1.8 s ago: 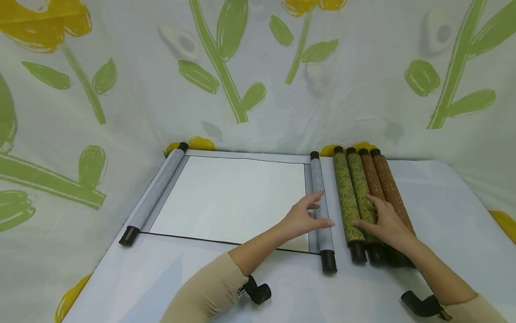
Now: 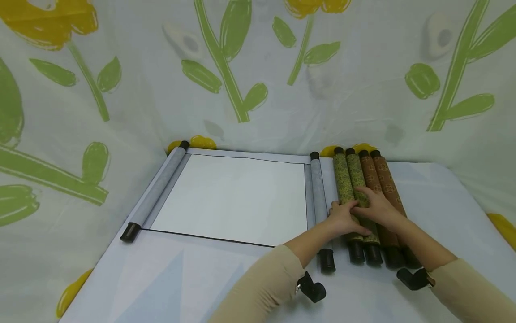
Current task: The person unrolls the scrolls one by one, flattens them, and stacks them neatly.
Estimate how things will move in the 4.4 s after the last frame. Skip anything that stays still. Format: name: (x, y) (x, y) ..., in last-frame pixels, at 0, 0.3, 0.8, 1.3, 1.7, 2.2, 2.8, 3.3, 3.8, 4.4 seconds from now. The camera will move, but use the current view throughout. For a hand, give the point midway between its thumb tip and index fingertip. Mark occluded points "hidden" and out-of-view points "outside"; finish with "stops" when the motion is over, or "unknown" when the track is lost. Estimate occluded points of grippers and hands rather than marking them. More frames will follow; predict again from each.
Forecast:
green patterned scroll: (353, 199) (353, 199) (350, 199) (350, 200) (348, 197) (340, 197) (329, 200) (325, 200) (322, 200) (320, 200)
left hand: (365, 216) (364, 215) (362, 209) (362, 208) (359, 206) (347, 204) (330, 206) (325, 205) (320, 204) (318, 203)
right hand: (352, 199) (352, 200) (350, 201) (352, 199) (347, 196) (339, 195) (332, 196) (327, 195) stops

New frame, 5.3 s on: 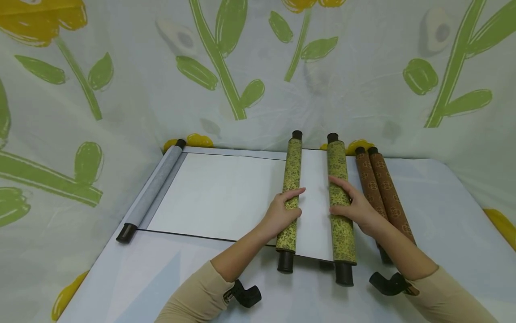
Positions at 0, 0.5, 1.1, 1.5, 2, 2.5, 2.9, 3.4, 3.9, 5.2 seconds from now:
left hand: (301, 201) (303, 202) (294, 199) (298, 200) (290, 200) (286, 199) (290, 201) (284, 201) (283, 200) (270, 201)
right hand: (330, 193) (326, 195) (331, 194) (329, 194) (331, 196) (336, 193) (332, 195) (336, 196) (340, 193) (341, 195)

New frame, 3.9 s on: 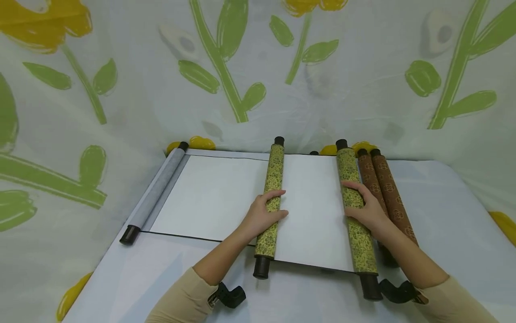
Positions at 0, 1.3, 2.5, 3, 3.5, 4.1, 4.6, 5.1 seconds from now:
green patterned scroll: (312, 208) (307, 208) (306, 208) (303, 208) stops
left hand: (284, 202) (271, 203) (263, 200) (263, 204) (256, 203) (255, 202) (248, 203) (242, 199)
right hand: (341, 195) (342, 197) (347, 195) (340, 200) (345, 199) (345, 198) (346, 198) (353, 194)

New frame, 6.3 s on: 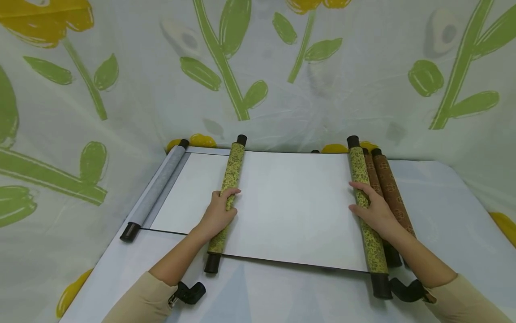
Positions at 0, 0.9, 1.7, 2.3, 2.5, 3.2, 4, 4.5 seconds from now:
green patterned scroll: (298, 207) (296, 206) (291, 206) (289, 207) (288, 206) (286, 204) (284, 201) (278, 204)
left hand: (235, 200) (229, 197) (220, 196) (217, 196) (215, 196) (210, 194) (203, 187) (200, 189)
right hand: (350, 194) (357, 194) (352, 195) (355, 195) stops

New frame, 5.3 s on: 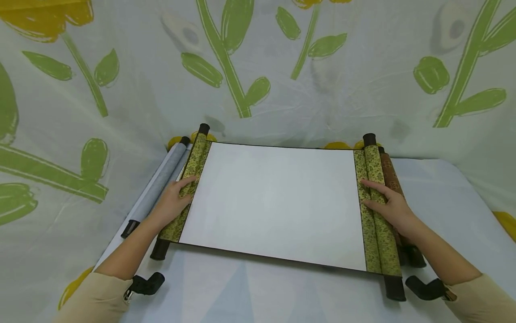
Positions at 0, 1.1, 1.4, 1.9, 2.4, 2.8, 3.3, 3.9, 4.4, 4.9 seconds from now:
green patterned scroll: (278, 202) (268, 194) (259, 194) (252, 193) stops
left hand: (190, 186) (181, 178) (174, 178) (170, 180) (170, 182) (173, 187) (185, 179) (215, 175) (241, 179) (268, 181)
right hand: (363, 189) (353, 184) (341, 183) (328, 183) (325, 184) (328, 186) (334, 181) (347, 175) (363, 181) (380, 188)

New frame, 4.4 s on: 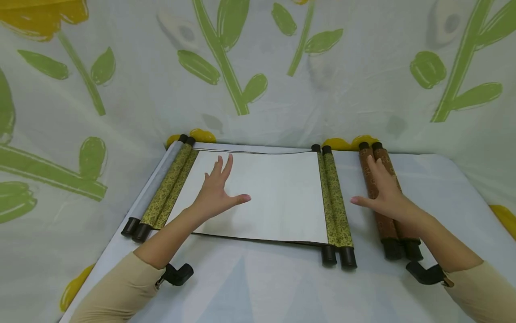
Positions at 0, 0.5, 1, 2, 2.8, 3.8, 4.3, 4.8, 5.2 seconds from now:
reddish-brown patterned scroll: (385, 193) (385, 193) (385, 193) (385, 193) (385, 193) (384, 200) (384, 191) (380, 186) (366, 177)
left hand: (239, 176) (265, 177) (295, 182) (371, 204) (394, 219) (401, 230) (399, 226) (389, 222) (371, 215)
right hand: (360, 177) (377, 183) (396, 187) (390, 194) (387, 197) (388, 208) (389, 206) (384, 199) (372, 189)

